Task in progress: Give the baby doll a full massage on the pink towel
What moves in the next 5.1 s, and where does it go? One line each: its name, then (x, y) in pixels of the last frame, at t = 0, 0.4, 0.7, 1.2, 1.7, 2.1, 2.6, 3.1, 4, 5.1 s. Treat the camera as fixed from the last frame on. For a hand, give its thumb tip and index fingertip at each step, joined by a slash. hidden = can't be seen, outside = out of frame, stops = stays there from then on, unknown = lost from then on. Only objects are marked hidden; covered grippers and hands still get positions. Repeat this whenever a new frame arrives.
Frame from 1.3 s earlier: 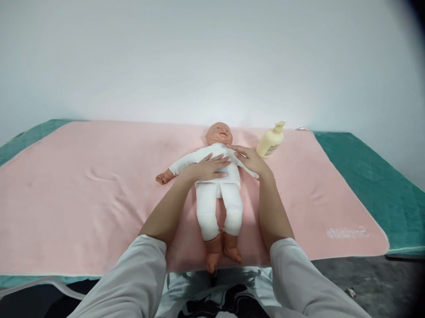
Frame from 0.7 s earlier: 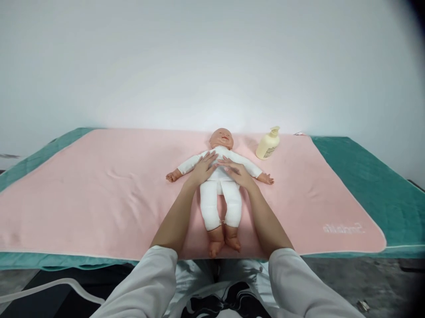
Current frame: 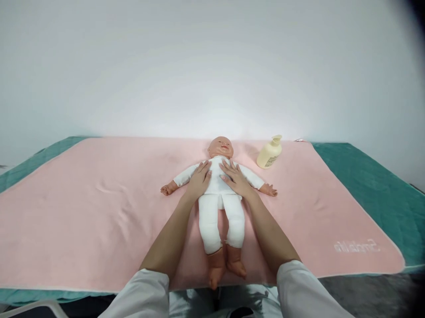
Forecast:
left hand: (210, 172)/(211, 164) (213, 173)/(213, 164) (219, 177)/(226, 185) (222, 181)/(228, 178) (211, 172)/(212, 163) (210, 172)/(212, 163) (210, 173)/(212, 164) (211, 173)/(212, 164) (176, 191)/(169, 186) (174, 168)/(163, 159)
right hand: (221, 176)/(218, 164) (226, 173)/(228, 164) (228, 173)/(228, 164) (230, 173)/(228, 165) (231, 171)/(228, 164) (222, 185)/(212, 183) (220, 183)/(213, 174) (227, 177)/(229, 168) (269, 197)/(269, 190) (271, 196)/(271, 190)

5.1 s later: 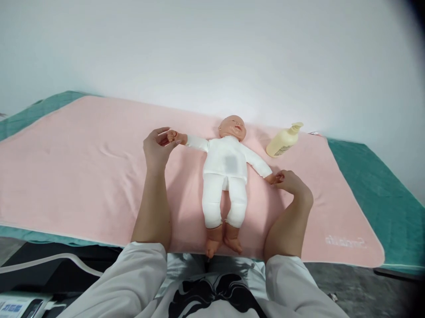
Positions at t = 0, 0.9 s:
left hand: (181, 142)/(170, 130) (225, 162)/(230, 155)
right hand: (274, 185)/(275, 179) (235, 174)/(230, 168)

